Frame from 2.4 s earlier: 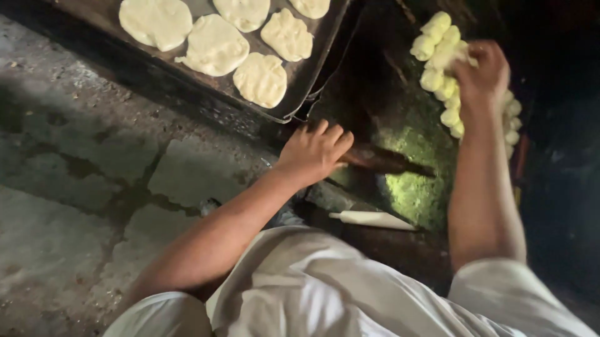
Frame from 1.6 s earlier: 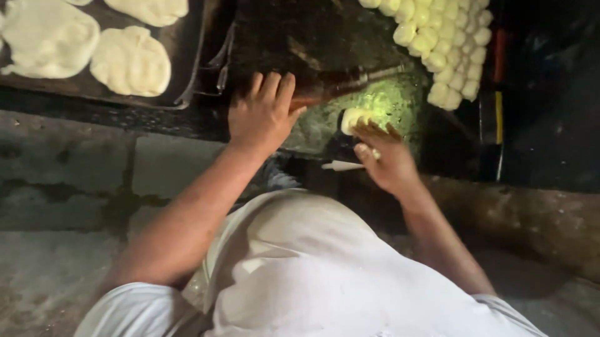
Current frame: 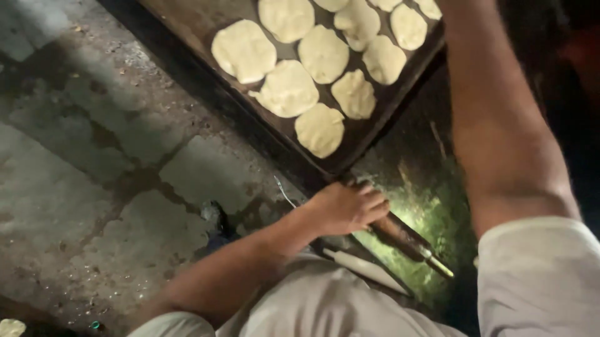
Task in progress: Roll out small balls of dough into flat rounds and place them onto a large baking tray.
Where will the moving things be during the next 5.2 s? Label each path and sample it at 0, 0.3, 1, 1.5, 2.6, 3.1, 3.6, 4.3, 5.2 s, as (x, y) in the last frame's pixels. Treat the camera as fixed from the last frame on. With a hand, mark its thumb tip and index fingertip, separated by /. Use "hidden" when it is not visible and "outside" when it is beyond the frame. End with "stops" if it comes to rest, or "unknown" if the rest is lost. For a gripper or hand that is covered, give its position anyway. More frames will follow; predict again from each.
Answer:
dark wooden rolling pin: (394, 229) (390, 223) (394, 228) (387, 208) (387, 257) (403, 243) (402, 231) (405, 212) (419, 240)
pale dough piece: hidden hidden (488, 165) (398, 247) (410, 242) hidden hidden hidden hidden
pale dough piece: hidden hidden hidden hidden hidden hidden hidden (490, 218) (416, 266)
left hand: (369, 231)/(386, 208) (363, 211)/(380, 199) (367, 228)/(385, 199) (367, 216)/(377, 189) (364, 244)/(388, 235) (373, 233)/(385, 214) (375, 220)/(383, 212) (382, 223)/(393, 198) (421, 243)/(413, 215)

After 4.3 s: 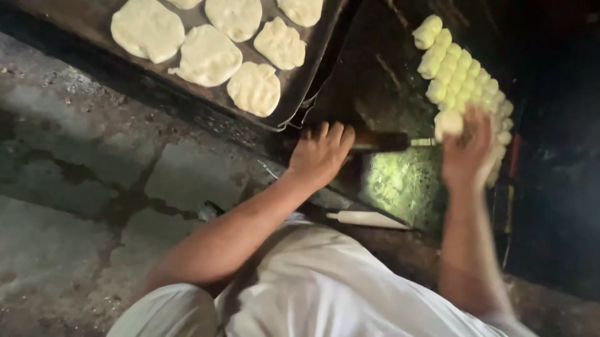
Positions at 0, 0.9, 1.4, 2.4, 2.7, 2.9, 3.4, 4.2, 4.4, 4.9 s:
dark wooden rolling pin: (367, 142) (392, 168) (370, 201) (372, 197) (383, 203) (375, 187) (366, 172) (365, 178) (371, 195) (362, 207)
pale dough piece: (448, 124) (394, 191) (395, 179) outside (121, 20) (110, 33) (110, 33) hidden hidden hidden
pale dough piece: hidden hidden hidden hidden hidden hidden (454, 104) (393, 216) (393, 216) (398, 202)
left hand: (350, 161)/(353, 132) (391, 167)/(378, 145) (346, 190)/(364, 179) (350, 198)/(365, 172) (358, 200)/(378, 174) (347, 191)/(364, 168) (339, 185)/(349, 155) (344, 186)/(348, 157) (362, 203)/(373, 174) (344, 206)/(360, 187)
right hand: (444, 132)/(463, 108) (449, 182)/(446, 185) (406, 176)/(413, 167) outside (270, 49)/(224, 34) (389, 105)/(373, 93) (442, 107)/(454, 95) (397, 226)/(398, 209) (427, 206)/(423, 205) (395, 204)/(397, 195)

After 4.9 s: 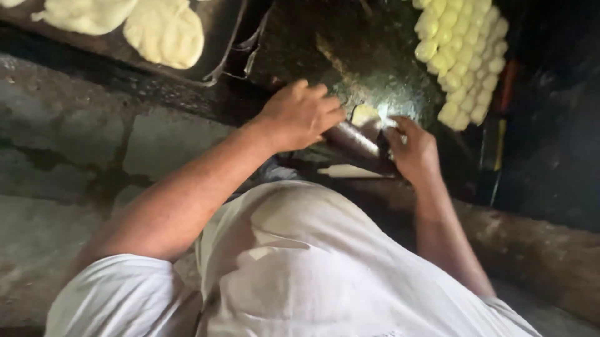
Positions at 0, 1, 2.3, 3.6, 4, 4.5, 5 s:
dark wooden rolling pin: (343, 137) (341, 125) (330, 72) (360, 138) (367, 113) (346, 129) (359, 110)
pale dough piece: hidden hidden (374, 121) (399, 116) outside hidden hidden
left hand: (322, 137)/(339, 112) (320, 131)/(324, 95) (313, 95)/(309, 54) (334, 134)/(349, 114) (342, 113)/(351, 86) (323, 138)/(328, 103) (332, 127)/(344, 93)
right hand: (389, 130)/(392, 119) outside (391, 132)/(403, 104) (410, 120)/(417, 110) outside outside outside

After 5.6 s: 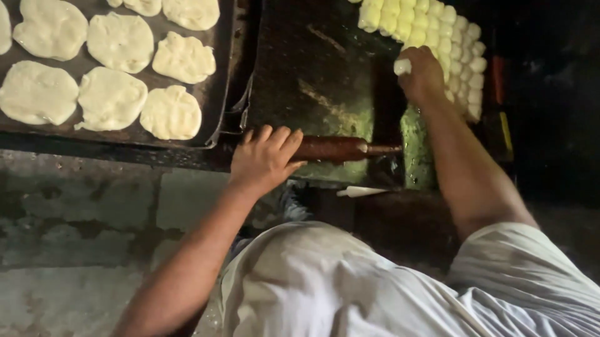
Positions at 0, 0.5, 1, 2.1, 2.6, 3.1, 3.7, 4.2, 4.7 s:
dark wooden rolling pin: (321, 149) (314, 134) (341, 166) (343, 158) (331, 166) (341, 166) (335, 149) (318, 136) (349, 142)
pale dough piece: (402, 66) (360, 156) hidden (256, 42) hidden hidden hidden hidden hidden
pale dough piece: hidden hidden hidden hidden hidden hidden (434, 94) (354, 171) outside
left hand: (302, 165)/(300, 131) (303, 155)/(288, 127) (322, 176)/(314, 143) (314, 158)/(322, 139) (309, 168)/(310, 149) (314, 170)/(319, 150) (318, 169)/(311, 139) (308, 154)/(296, 126) (343, 150)/(331, 123)
right hand: (403, 78)/(402, 61) (385, 161)/(387, 131) (415, 159)/(408, 156) (272, 22)/(268, 6) unknown

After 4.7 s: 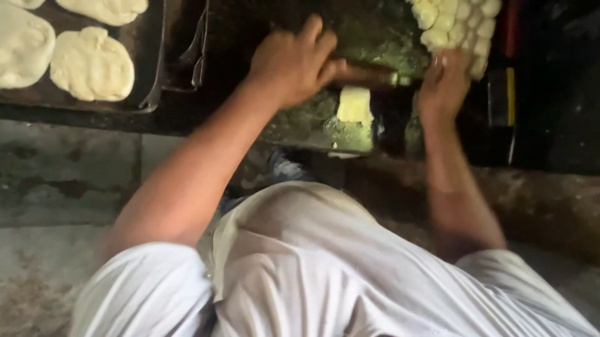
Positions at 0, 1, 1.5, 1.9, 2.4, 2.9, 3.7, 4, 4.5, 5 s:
dark wooden rolling pin: (349, 73) (333, 103) (297, 129) (320, 117) (334, 63) (333, 65) (338, 56) (344, 60) (351, 46) (355, 43)
pale dough piece: hidden hidden hidden hidden hidden hidden (402, 94) (437, 69) (443, 73) (448, 77)
left hand: (337, 80)/(324, 47) (301, 107)/(307, 86) (280, 128)/(279, 110) (299, 121)/(307, 104) (312, 86)/(305, 53) (315, 88)/(303, 49) (321, 82)/(305, 52) (327, 84)/(310, 51) (340, 64)/(321, 34) (343, 66)/(326, 33)

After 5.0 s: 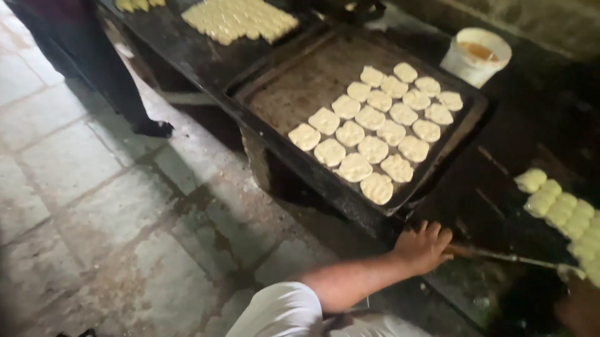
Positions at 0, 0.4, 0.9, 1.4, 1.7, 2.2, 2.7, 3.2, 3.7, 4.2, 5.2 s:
dark wooden rolling pin: (464, 251) (473, 271) (460, 274) (488, 311) (472, 336) (462, 327) (456, 311) (446, 308) (437, 304) (432, 310) (431, 258)
pale dough piece: (541, 325) (545, 331) (492, 333) (471, 323) (471, 323) (480, 327) (420, 92) (370, 64) (370, 64) (370, 64) hidden
pale dough piece: hidden (571, 296) (571, 296) (571, 296) (571, 296) (571, 296) (571, 296) (571, 296) (571, 296) (571, 296) (501, 325)
left hand: (450, 260)/(446, 236) (448, 274)/(443, 247) (436, 283)/(438, 257) (470, 303)/(470, 281) (448, 329)/(464, 302) (427, 314)/(449, 291) (436, 308)/(459, 293) (439, 284)/(442, 272) (423, 308)/(438, 288) (405, 303)/(423, 280) (414, 264)/(414, 238)
right hand: (591, 286)/(584, 268) (543, 329)/(542, 315) outside/(488, 324) outside outside (495, 329)/(496, 327) (440, 79)/(435, 75) outside (403, 31)/(403, 32) (586, 252)/(583, 257) (470, 333)/(497, 311)

